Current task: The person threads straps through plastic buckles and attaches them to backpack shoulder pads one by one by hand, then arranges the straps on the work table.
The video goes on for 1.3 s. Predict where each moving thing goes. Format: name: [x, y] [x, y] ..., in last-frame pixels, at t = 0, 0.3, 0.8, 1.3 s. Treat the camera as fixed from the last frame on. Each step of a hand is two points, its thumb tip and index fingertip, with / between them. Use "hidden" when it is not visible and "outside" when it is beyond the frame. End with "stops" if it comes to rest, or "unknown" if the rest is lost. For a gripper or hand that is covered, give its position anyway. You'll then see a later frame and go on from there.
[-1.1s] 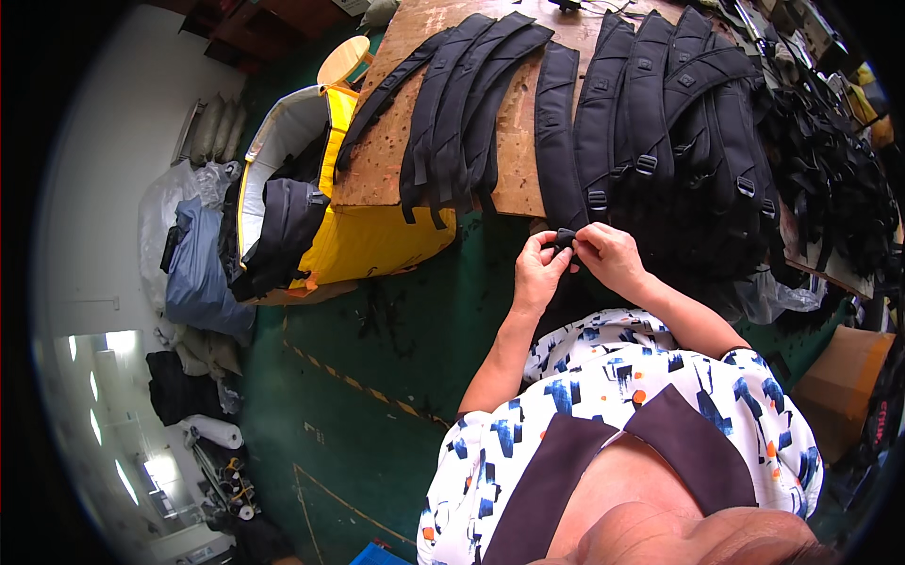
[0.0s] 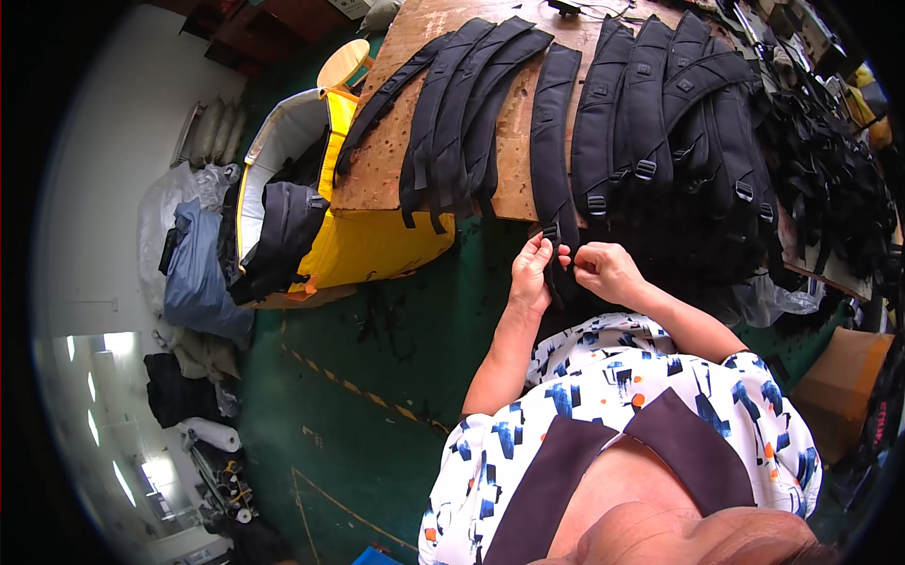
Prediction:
black padded shoulder strap with buckle: [550, 144] [553, 139] [618, 45] [687, 89]
left hand: [546, 236]/[550, 230] [551, 236]/[555, 230] [562, 258]/[561, 242] [448, 149]/[428, 142]
right hand: [579, 267]/[586, 264] [568, 187]/[581, 172] [643, 124]/[645, 82] [703, 173]/[707, 147]

